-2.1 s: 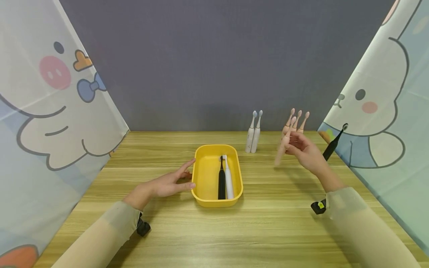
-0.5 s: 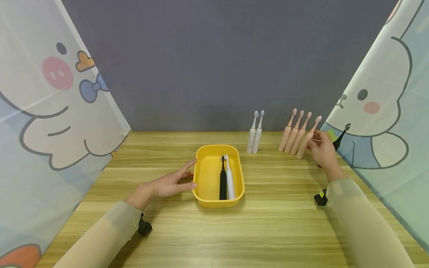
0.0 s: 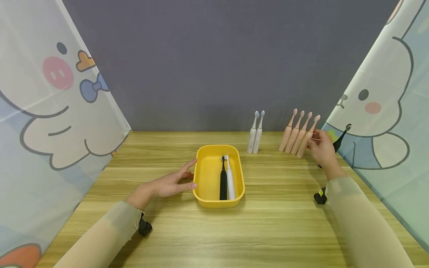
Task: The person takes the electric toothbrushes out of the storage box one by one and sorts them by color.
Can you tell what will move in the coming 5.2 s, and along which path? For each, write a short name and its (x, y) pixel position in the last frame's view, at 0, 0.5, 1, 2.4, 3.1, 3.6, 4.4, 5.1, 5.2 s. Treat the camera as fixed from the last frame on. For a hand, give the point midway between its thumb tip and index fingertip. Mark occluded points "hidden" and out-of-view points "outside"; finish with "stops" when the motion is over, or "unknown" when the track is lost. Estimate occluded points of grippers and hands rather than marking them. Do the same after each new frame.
white electric toothbrush: (231, 179) (231, 179) (231, 179) (231, 179) (231, 179) (231, 179) (231, 179) (222, 181) (221, 181)
black electric toothbrush: (223, 179) (223, 179) (223, 179) (223, 179) (223, 179) (223, 179) (223, 179) (212, 180) (208, 180)
right hand: (315, 134) (315, 134) (315, 133) (299, 141) (258, 151) (235, 156) (220, 173) (214, 177) (213, 176)

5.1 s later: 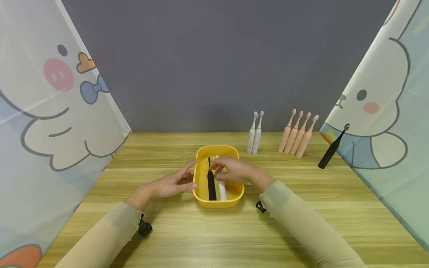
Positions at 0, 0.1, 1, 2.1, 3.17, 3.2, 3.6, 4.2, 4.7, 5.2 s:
white electric toothbrush: (221, 181) (220, 181) (222, 179) (220, 172) (222, 162) (222, 162) (222, 161) (222, 160) (223, 161) (225, 163)
right hand: (213, 177) (213, 176) (213, 177) (212, 165) (219, 157) (219, 157) (219, 156) (221, 158) (222, 163) (223, 166)

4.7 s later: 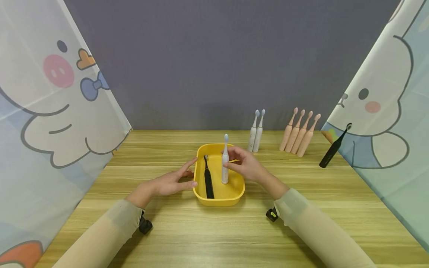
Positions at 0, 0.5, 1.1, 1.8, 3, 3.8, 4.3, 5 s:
white electric toothbrush: (225, 160) (227, 161) (229, 154) (248, 139) (270, 135) (267, 133) stops
right hand: (223, 161) (224, 164) (227, 157) (248, 141) (271, 133) (269, 131) stops

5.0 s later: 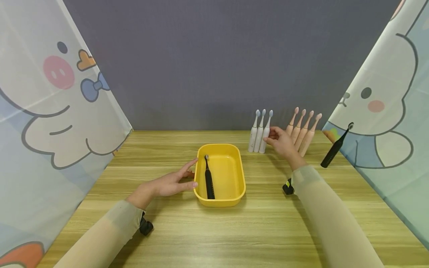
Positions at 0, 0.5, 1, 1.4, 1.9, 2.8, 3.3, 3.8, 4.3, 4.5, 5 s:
right hand: (268, 133) (269, 134) (278, 137) (277, 144) (263, 152) (226, 156) (207, 167) (203, 175) stops

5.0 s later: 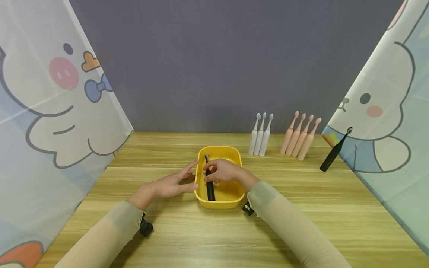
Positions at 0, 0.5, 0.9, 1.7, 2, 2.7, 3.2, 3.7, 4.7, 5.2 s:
black electric toothbrush: (209, 179) (209, 177) (209, 175) (210, 173) (210, 173) (209, 173) (211, 172) (221, 161) (253, 140) (282, 148)
right hand: (202, 178) (201, 175) (205, 169) (204, 173) (205, 175) (208, 179) (209, 176) (221, 163) (256, 141) (286, 149)

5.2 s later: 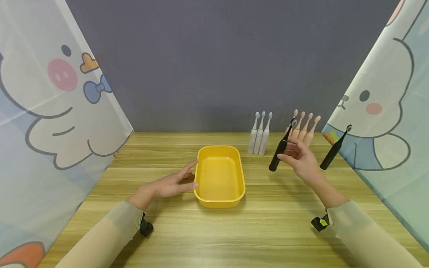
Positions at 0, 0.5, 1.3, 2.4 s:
black electric toothbrush: (282, 147) (313, 154) (337, 160) (343, 154)
right hand: (285, 148) (318, 154) (341, 159) (352, 155)

